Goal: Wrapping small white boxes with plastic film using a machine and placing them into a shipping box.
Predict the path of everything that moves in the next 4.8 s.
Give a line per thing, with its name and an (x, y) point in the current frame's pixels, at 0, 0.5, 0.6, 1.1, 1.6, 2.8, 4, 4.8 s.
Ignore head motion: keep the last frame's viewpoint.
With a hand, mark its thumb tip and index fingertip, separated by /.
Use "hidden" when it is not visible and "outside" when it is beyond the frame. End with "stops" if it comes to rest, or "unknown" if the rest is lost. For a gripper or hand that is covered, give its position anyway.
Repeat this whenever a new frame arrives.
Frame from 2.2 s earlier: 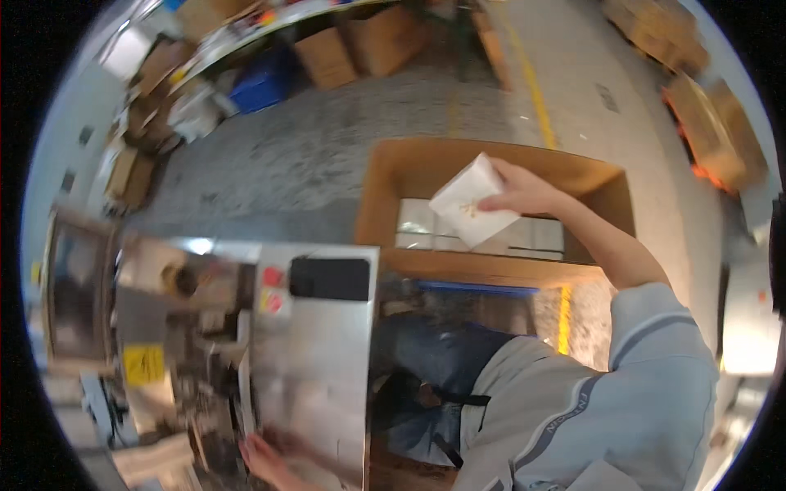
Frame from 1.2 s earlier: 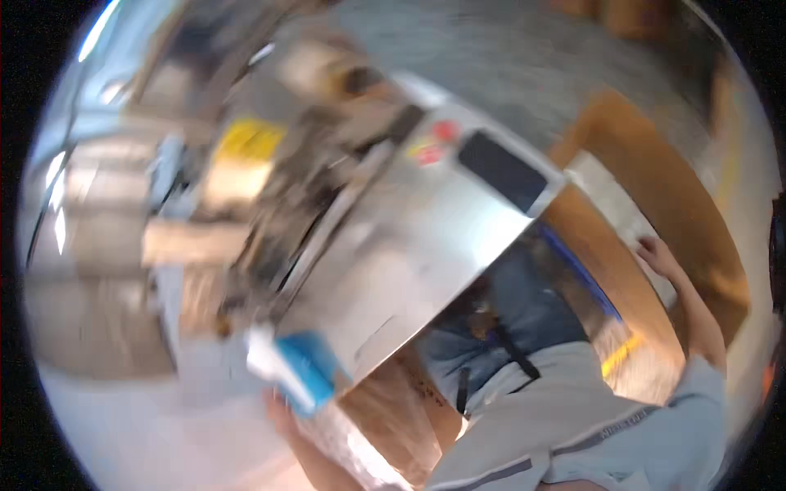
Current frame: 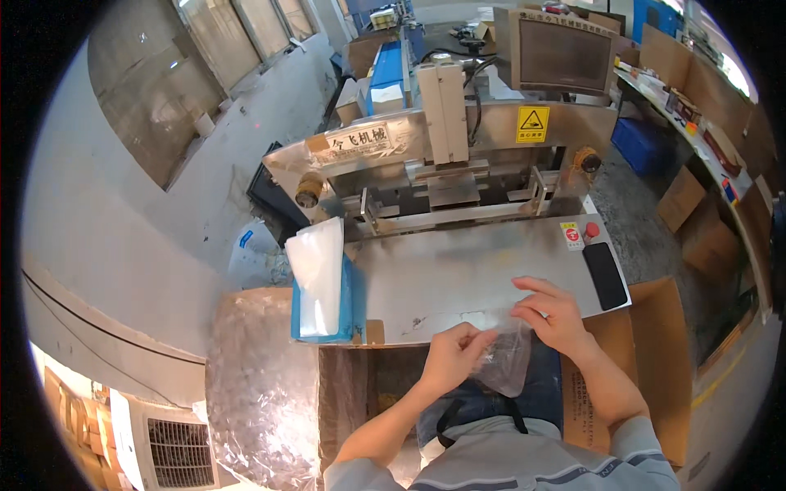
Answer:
small white box with gold logo: hidden hidden hidden hidden hidden hidden (463, 237) (486, 268)
clear plastic bag: (504, 356) (509, 343) (503, 336) (484, 326) (456, 252) (462, 238) hidden hidden
left hand: (487, 336)/(485, 339) (494, 336)/(489, 330) (485, 336)/(480, 331) (449, 306)/(447, 300) (446, 206)/(441, 212) (483, 306)/(464, 283) (447, 271)/(424, 261) (475, 294)/(451, 254)
right hand: (518, 318)/(524, 313) (518, 332)/(521, 325) (524, 336)/(524, 329) (521, 297)/(521, 294) (488, 208)/(491, 211) (466, 214)/(469, 191) (498, 239)/(500, 229) (520, 272)/(530, 226)

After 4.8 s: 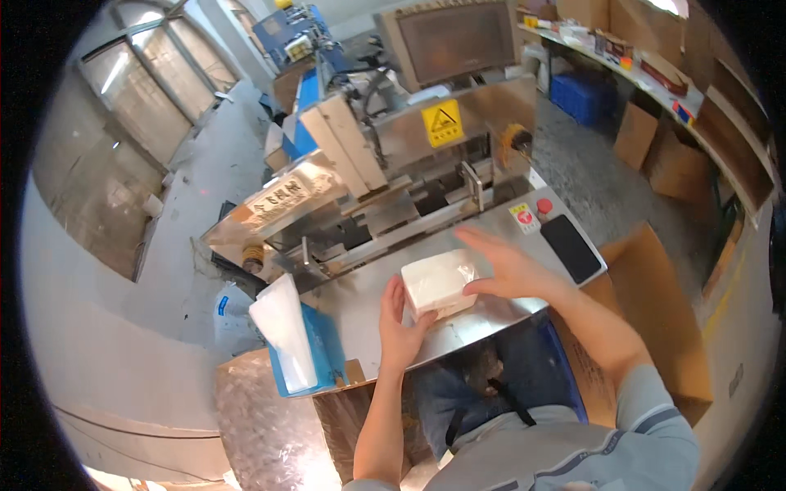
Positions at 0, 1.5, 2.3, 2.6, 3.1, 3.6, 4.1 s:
small white box with gold logo: (440, 284) (622, 375) hidden hidden hidden hidden hidden
clear plastic bag: hidden hidden (272, 336) (290, 322) (475, 365) (484, 343) (464, 332)
left hand: (438, 311)/(402, 278) (254, 359)/(253, 357) (267, 342)/(263, 345) (277, 327)/(275, 321) (467, 351)/(465, 354) (485, 354)/(484, 338) (436, 333)/(432, 333)
right hand: (473, 279)/(472, 228) (617, 389)/(619, 387) (640, 317)/(640, 305) (619, 274)/(619, 252) (491, 331)/(496, 325) (499, 350)/(500, 340) (501, 315)/(502, 314)

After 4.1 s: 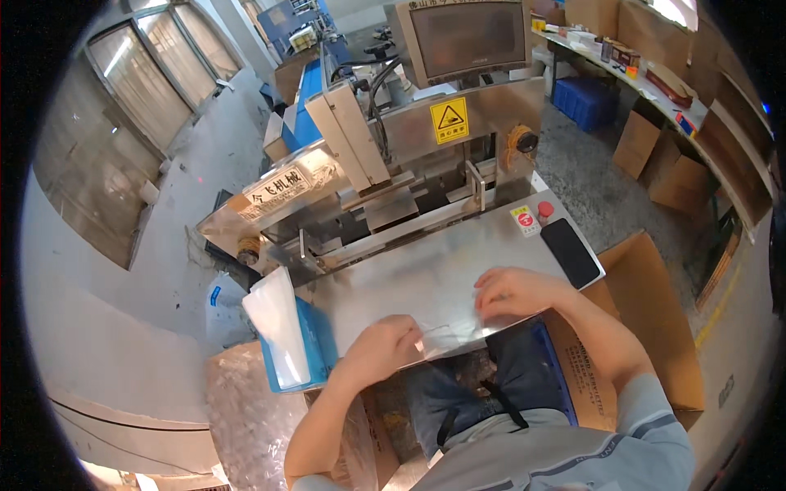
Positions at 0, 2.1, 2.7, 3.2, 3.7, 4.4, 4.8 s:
small white box with gold logo: hidden hidden (408, 258) (403, 257) (459, 296) (664, 369) (599, 421)
clear plastic bag: (450, 331) (411, 250) hidden hidden hidden hidden hidden
left hand: (420, 331)/(416, 332) (436, 312)/(393, 298) (416, 307)/(379, 297) (387, 250)/(382, 261) (457, 320)/(434, 286) (363, 256)/(364, 250) (342, 286)/(336, 278)
right hand: (489, 316)/(490, 314) (400, 219)/(402, 206) (440, 254)/(444, 236) (422, 260)/(427, 246) (485, 319)/(465, 252) (650, 385)/(680, 361) (601, 425)/(601, 429)

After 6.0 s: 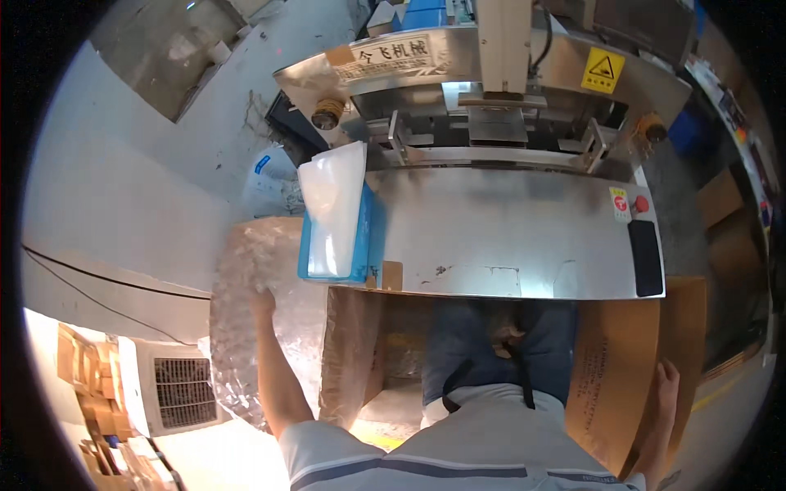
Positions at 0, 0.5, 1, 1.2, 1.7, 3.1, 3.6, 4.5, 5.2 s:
clear plastic bag: hidden (348, 195) (516, 230) (547, 306) (545, 294) (519, 171) (516, 176) (528, 175) (509, 198)
left hand: (271, 282)/(260, 278) (329, 191)/(328, 193) (489, 252)/(496, 243) (539, 295)/(540, 289) (546, 301)/(553, 276) (519, 144)/(511, 130) (537, 255)/(516, 224) (543, 255)/(523, 227) (516, 264)/(511, 239)
right hand: (663, 366)/(663, 359) (657, 337)/(659, 321) (605, 281)/(630, 242) (565, 290)/(572, 282) (550, 307)/(562, 299) (539, 143)/(542, 137) (523, 170)/(526, 140) (536, 159)/(537, 135) (565, 272)/(570, 258)

